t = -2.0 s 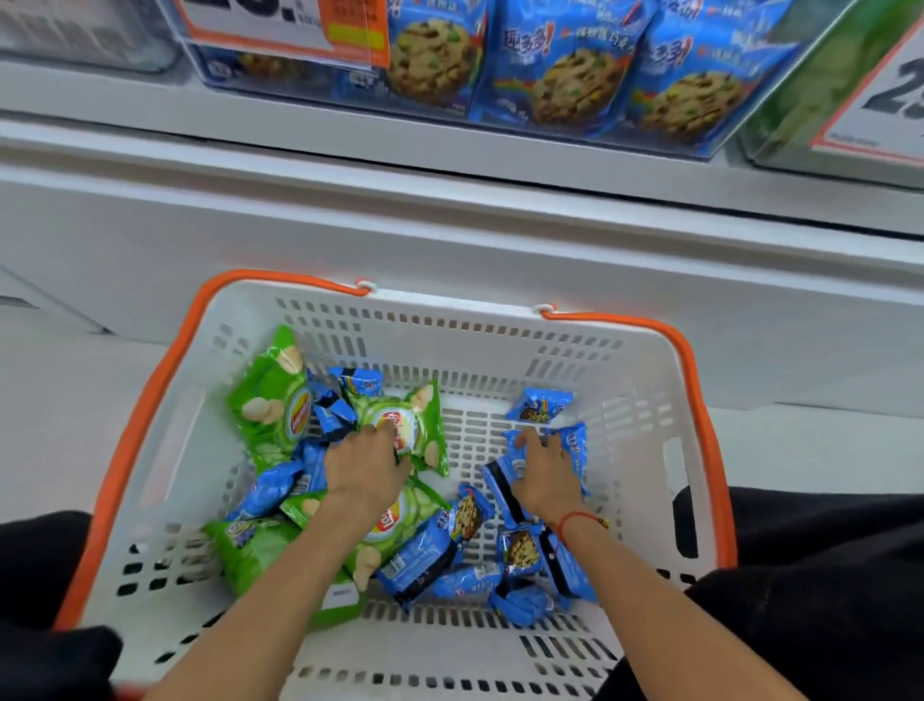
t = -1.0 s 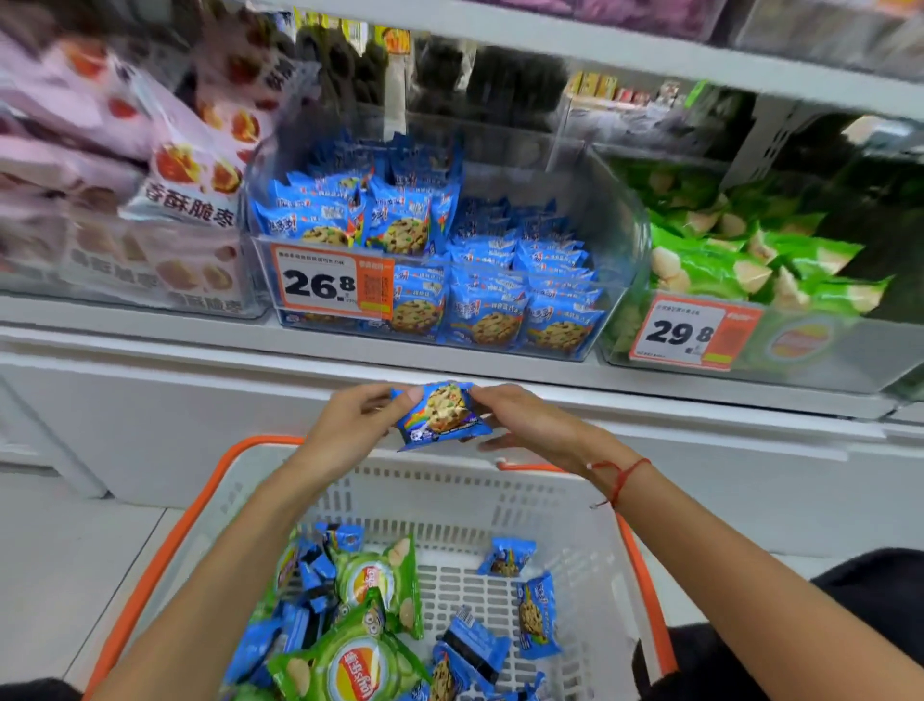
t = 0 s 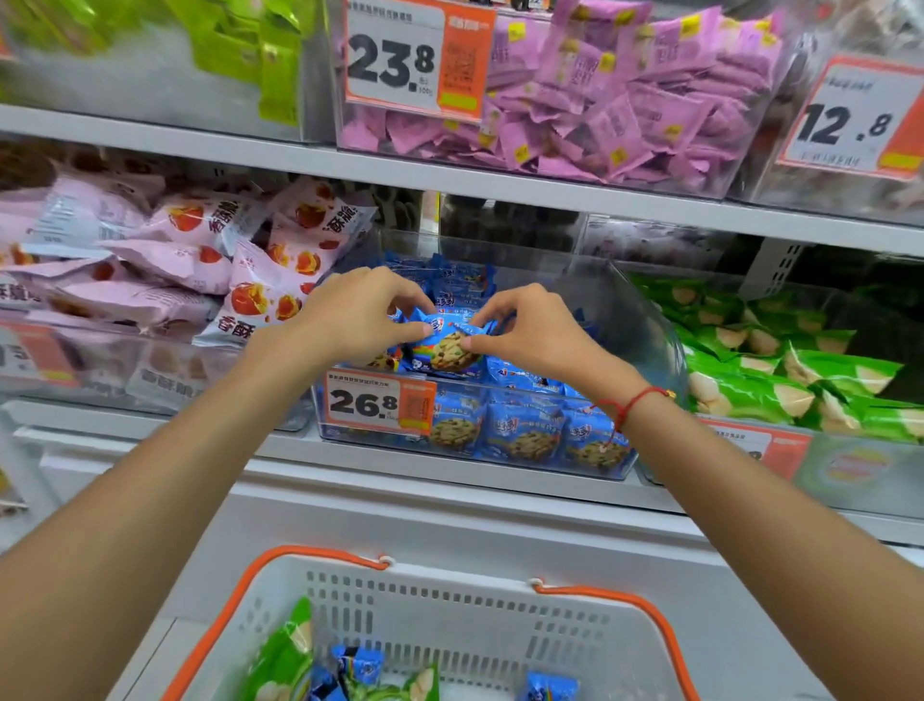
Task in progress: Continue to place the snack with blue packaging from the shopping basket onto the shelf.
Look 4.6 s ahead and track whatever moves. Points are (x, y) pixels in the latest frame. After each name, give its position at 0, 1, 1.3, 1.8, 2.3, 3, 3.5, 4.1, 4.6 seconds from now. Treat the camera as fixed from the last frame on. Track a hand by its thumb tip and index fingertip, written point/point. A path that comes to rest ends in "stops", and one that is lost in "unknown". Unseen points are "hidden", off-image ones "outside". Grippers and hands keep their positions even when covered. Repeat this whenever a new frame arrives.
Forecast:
blue cookie packet: outside outside outside outside outside (463, 635) (473, 401) (460, 346) (443, 375)
left hand: (437, 325)/(437, 310) (426, 331)/(436, 304) (459, 516)/(469, 508) outside outside (481, 651)/(463, 652) (461, 411)/(470, 382) (446, 336)/(445, 315) (398, 372)/(413, 367)
right hand: (457, 338)/(470, 329) (506, 366)/(499, 335) (511, 548)/(502, 539) outside outside (495, 579)/(492, 624) (484, 424)/(483, 412) (470, 360)/(471, 319) (460, 395)/(451, 360)

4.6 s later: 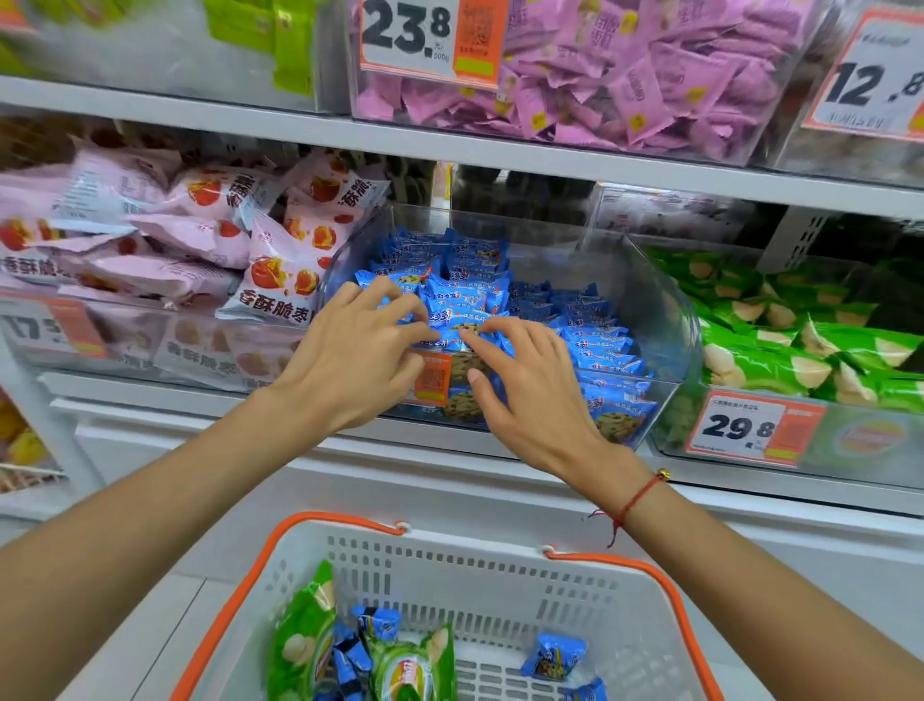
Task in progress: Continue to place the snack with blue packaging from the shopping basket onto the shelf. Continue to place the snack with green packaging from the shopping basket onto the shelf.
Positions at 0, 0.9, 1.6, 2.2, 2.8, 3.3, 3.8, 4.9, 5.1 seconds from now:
green Lay's chip bag: outside outside (481, 663) (723, 605) outside outside outside (836, 272) (837, 279)
left hand: (415, 344)/(429, 340) (377, 689)/(372, 670) (433, 604)/(398, 592) (634, 567)/(615, 532) (843, 348)/(813, 327) (818, 289)/(810, 281) (851, 303)/(784, 302) (802, 313)/(775, 307) (804, 314)/(780, 309)
right hand: (476, 367)/(466, 333) (455, 677)/(449, 654) (480, 647)/(493, 654) (707, 511)/(688, 422) outside outside outside (828, 299)/(822, 252) (832, 298)/(818, 255)

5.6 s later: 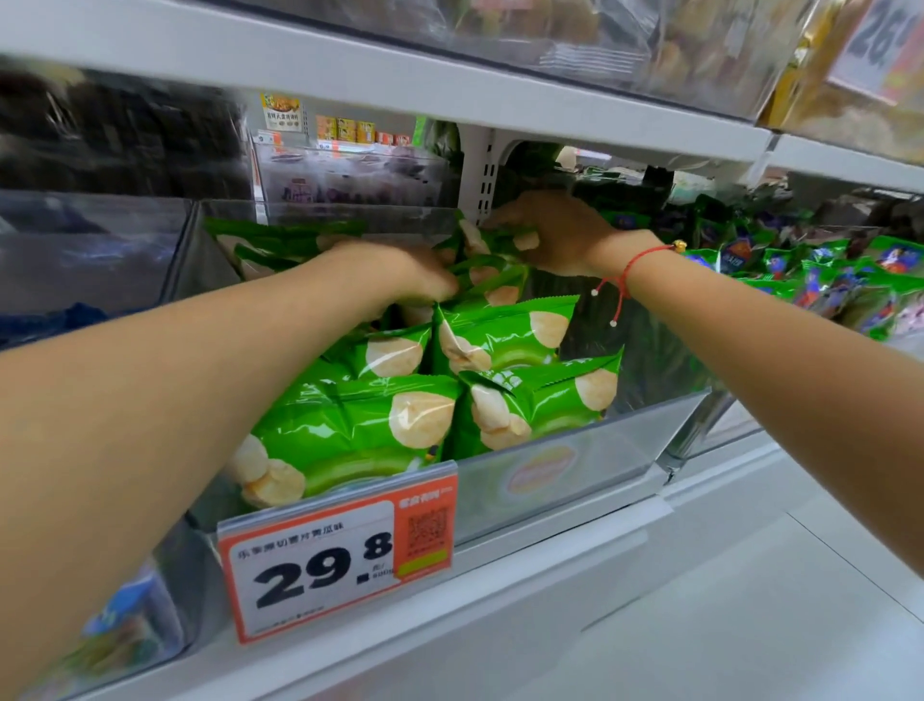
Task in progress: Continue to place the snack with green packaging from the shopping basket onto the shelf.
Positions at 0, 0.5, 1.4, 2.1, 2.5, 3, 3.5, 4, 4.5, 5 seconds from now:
green Lay's chip bag: outside outside outside outside outside outside outside hidden hidden (785, 289)
left hand: (460, 285)/(449, 285) (458, 248)/(454, 257) outside outside outside outside outside unknown
right hand: (517, 248)/(484, 217) (538, 262)/(496, 219) outside outside outside outside outside outside/(193, 655) outside/(600, 290) (824, 294)/(816, 218)

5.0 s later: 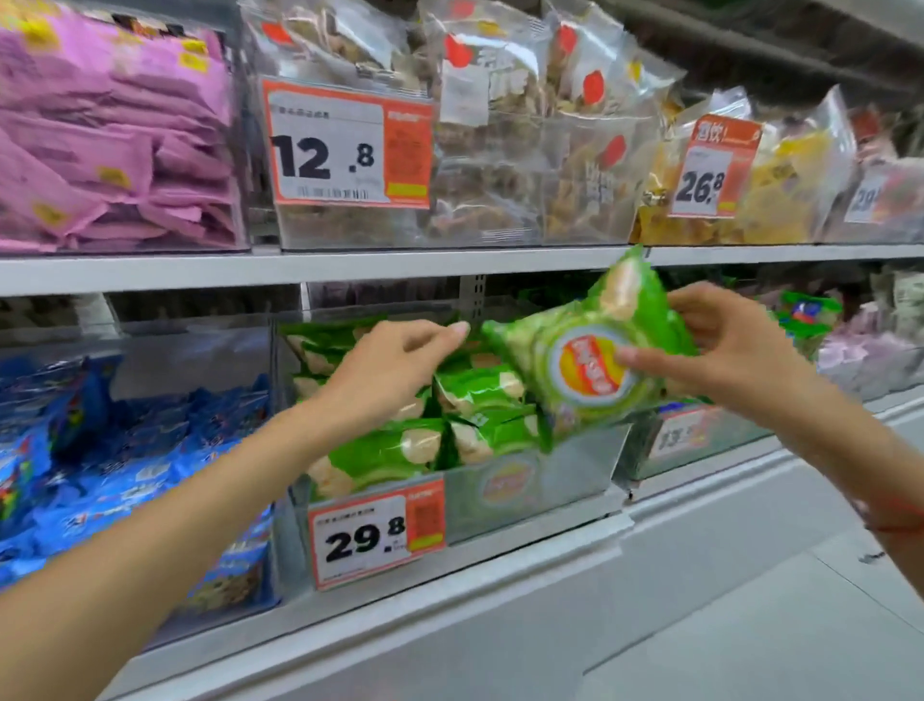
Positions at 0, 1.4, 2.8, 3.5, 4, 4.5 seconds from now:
green Lay's chip bag: (592, 358) (541, 341) (505, 339) (501, 334) (498, 333) (481, 333)
left hand: (478, 330)/(478, 343) (504, 389)/(474, 344) (503, 392)/(469, 339) (502, 394)/(469, 342) (503, 393)/(467, 344) (515, 395)/(470, 350)
right hand: (617, 360)/(633, 314) (548, 342)/(540, 283) (526, 370)/(492, 316) (518, 339)/(505, 313) (501, 361)/(483, 313) (496, 375)/(481, 342)

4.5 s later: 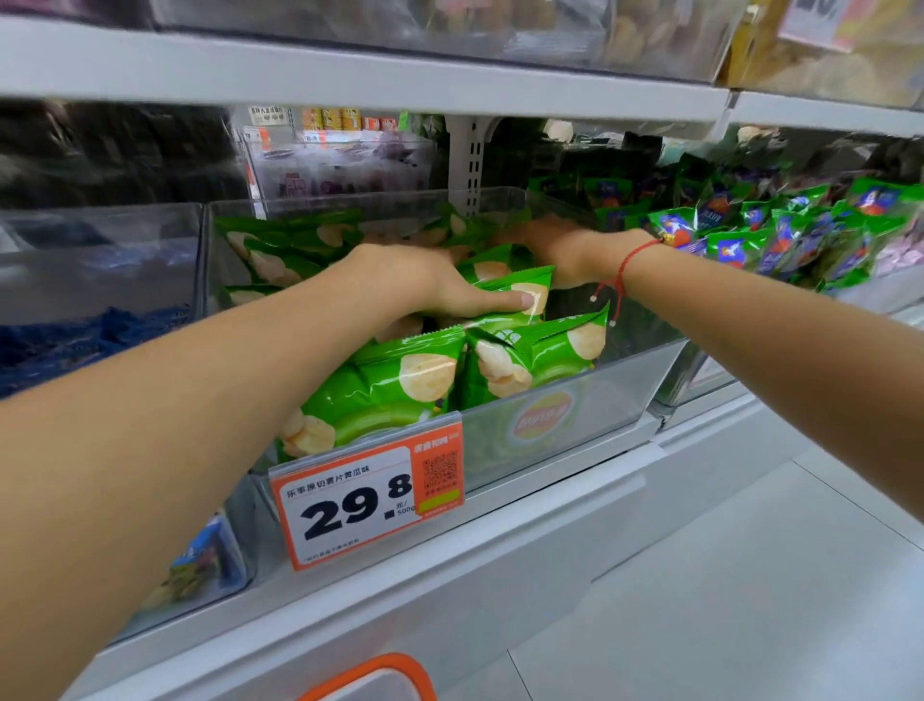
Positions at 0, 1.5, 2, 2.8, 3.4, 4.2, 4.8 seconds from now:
green Lay's chip bag: hidden outside outside outside outside (789, 310) (674, 257)
left hand: (547, 307)/(474, 254) outside outside outside outside (601, 352)/(548, 306) (521, 298)/(508, 269)
right hand: (505, 286)/(484, 246) outside outside outside outside/(120, 691) (799, 317)/(709, 265) (651, 295)/(719, 216)

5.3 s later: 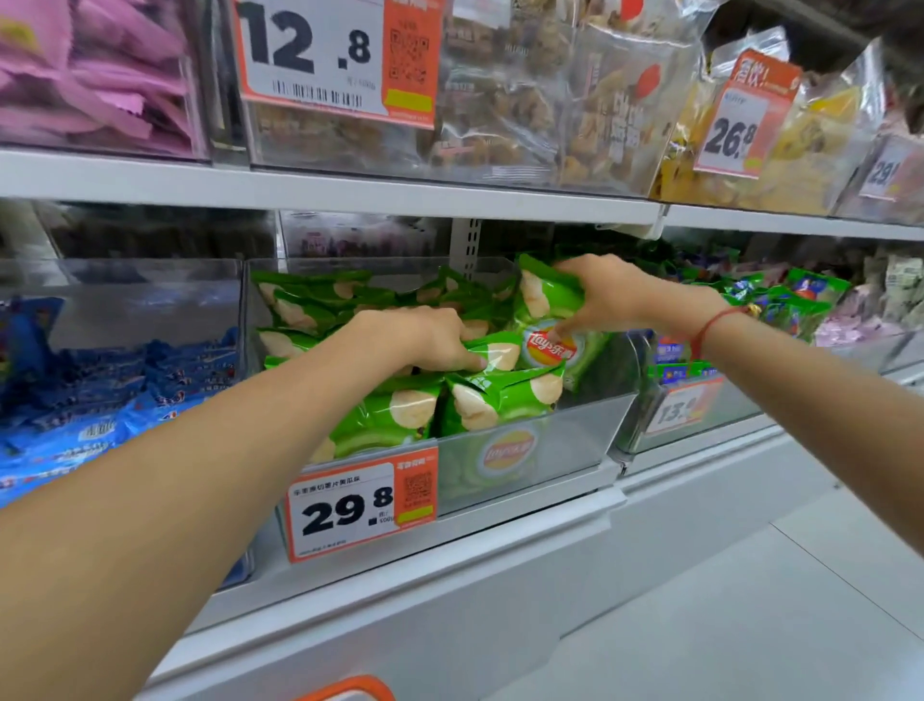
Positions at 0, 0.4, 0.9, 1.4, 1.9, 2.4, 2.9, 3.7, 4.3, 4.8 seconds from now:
green Lay's chip bag: (553, 325) (522, 330) (516, 332) (511, 332) hidden hidden hidden hidden hidden hidden
green Lay's chip bag: outside outside outside outside outside outside outside outside outside (629, 264)
left hand: (492, 358)/(475, 330) (488, 364)/(473, 343) (489, 361)/(472, 336) (491, 360)/(471, 303) (256, 424)/(270, 401) outside outside outside (338, 645)/(340, 535) (529, 354)/(494, 275)
right hand: (545, 336)/(547, 276) (530, 350)/(508, 291) (526, 358)/(502, 302) (524, 346)/(504, 304) (377, 440)/(357, 415) outside outside outside (374, 635)/(343, 433) (630, 305)/(649, 233)

